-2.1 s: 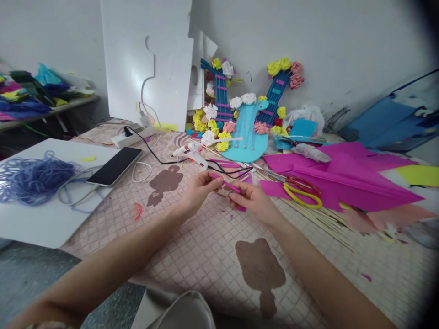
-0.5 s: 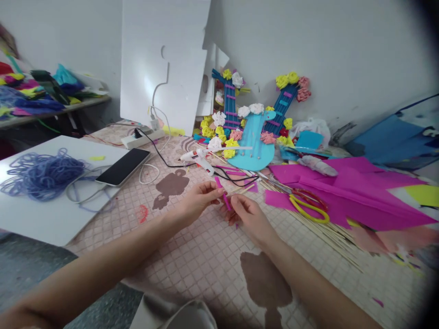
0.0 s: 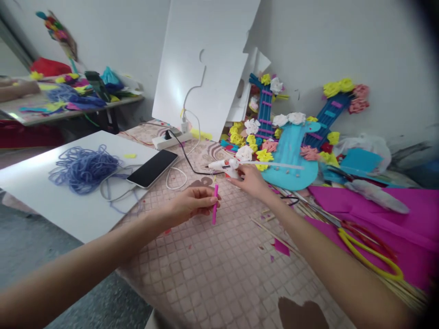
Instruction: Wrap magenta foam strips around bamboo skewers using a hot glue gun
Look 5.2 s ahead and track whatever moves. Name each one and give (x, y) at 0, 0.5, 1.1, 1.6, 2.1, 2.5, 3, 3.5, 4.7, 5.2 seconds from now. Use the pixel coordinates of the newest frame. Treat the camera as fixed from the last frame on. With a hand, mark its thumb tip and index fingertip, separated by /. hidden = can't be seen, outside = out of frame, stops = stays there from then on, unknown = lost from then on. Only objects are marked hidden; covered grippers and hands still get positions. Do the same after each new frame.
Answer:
magenta foam-wrapped skewer: (215, 203) (205, 197) (206, 196) (207, 198) (207, 198) (207, 199) (207, 199) (208, 200) (235, 226) (273, 268)
white hot glue gun: (229, 166) (254, 179) (250, 199) (251, 195) (251, 198) (252, 195) (252, 197) (252, 194) (233, 170) (225, 189)
left hand: (218, 201)/(217, 202) (212, 195)/(207, 197) (212, 195)/(208, 195) (214, 197)/(208, 198) (213, 197)/(208, 198) (214, 197)/(208, 198) (213, 197)/(208, 198) (213, 198)/(208, 200) (238, 219)/(231, 218) (248, 238)/(238, 235)
right hand: (229, 179)/(233, 175) (248, 192)/(249, 196) (247, 212)/(247, 210) (247, 207)/(250, 209) (247, 210)/(248, 209) (248, 208)/(250, 210) (248, 210)/(252, 213) (248, 206)/(249, 207) (235, 179)/(236, 168) (260, 210)/(255, 207)

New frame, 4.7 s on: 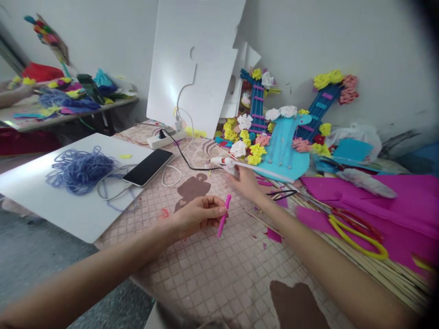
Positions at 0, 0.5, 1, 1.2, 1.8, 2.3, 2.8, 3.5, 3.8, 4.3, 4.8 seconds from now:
magenta foam-wrapped skewer: (224, 216) (259, 251) (259, 251) (263, 256) (287, 238) (290, 240) (286, 240) (291, 246) (288, 242) (285, 236) (282, 236)
white hot glue gun: (226, 164) (217, 183) stops
left hand: (229, 210)/(223, 210) (239, 227)/(230, 226) (235, 232)/(233, 232) (242, 224)/(239, 226) (276, 226)/(265, 224) (276, 220)/(263, 227) (266, 202)/(259, 222) (276, 218)/(265, 220) (274, 220)/(264, 222) (274, 220)/(265, 222) (270, 217)/(262, 217)
right hand: (229, 174)/(229, 163) (251, 201)/(248, 199) (260, 240)/(265, 250) (258, 259)/(268, 262) (271, 233)/(275, 249) (273, 234)/(273, 250) (268, 235)/(274, 253) (270, 235)/(267, 249) (270, 235)/(264, 246) (272, 229)/(264, 241) (268, 234)/(261, 245)

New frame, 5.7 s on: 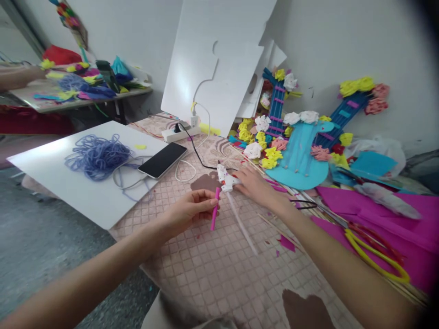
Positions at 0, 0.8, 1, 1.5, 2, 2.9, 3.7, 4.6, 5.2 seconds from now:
magenta foam-wrapped skewer: (215, 208) (217, 207) (218, 206) (219, 208) (219, 208) (220, 207) (220, 207) (224, 219) (229, 217)
white hot glue gun: (226, 179) (271, 206) (268, 209) (268, 206) (268, 207) (266, 213) (266, 217) (257, 166) (228, 165)
left hand: (220, 202)/(216, 203) (221, 202)/(218, 200) (222, 202)/(218, 200) (223, 203)/(219, 202) (223, 203)/(219, 202) (223, 201)/(220, 201) (224, 201)/(221, 201) (229, 213)/(225, 210) (235, 212)/(230, 210)
right hand: (236, 184)/(231, 177) (264, 225)/(260, 228) (262, 227)/(260, 231) (262, 224)/(261, 230) (261, 225)/(262, 236) (262, 231)/(264, 238) (261, 235)/(259, 239) (249, 176)/(248, 177) (233, 173)/(232, 163)

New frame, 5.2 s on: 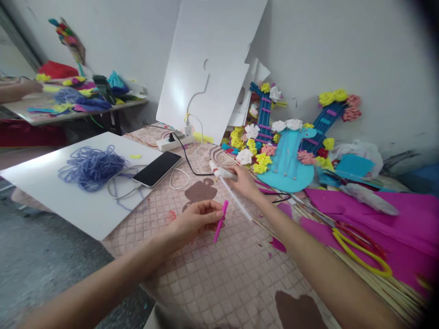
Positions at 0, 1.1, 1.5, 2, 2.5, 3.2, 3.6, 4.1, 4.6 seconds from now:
magenta foam-wrapped skewer: (221, 221) (290, 264) (298, 265) (289, 249) (282, 238) (278, 222) (270, 220) (206, 193) (197, 191)
white hot glue gun: (221, 172) (218, 176) (218, 176) (218, 176) (218, 176) (218, 176) (218, 176) (218, 176) (238, 166)
left hand: (226, 216)/(222, 215) (306, 255)/(291, 250) (314, 258)/(304, 254) (299, 244)/(291, 242) (290, 233)/(285, 232) (288, 231)/(280, 225) (283, 232)/(275, 226) (211, 197)/(210, 196) (201, 193)/(200, 193)
right hand: (226, 179)/(225, 170) (299, 233)/(292, 242) (308, 235)/(295, 235) (290, 241)/(285, 230) (284, 244)/(277, 225) (282, 241)/(283, 242) (284, 242)/(283, 239) (232, 187)/(228, 177) (233, 178)/(232, 170)

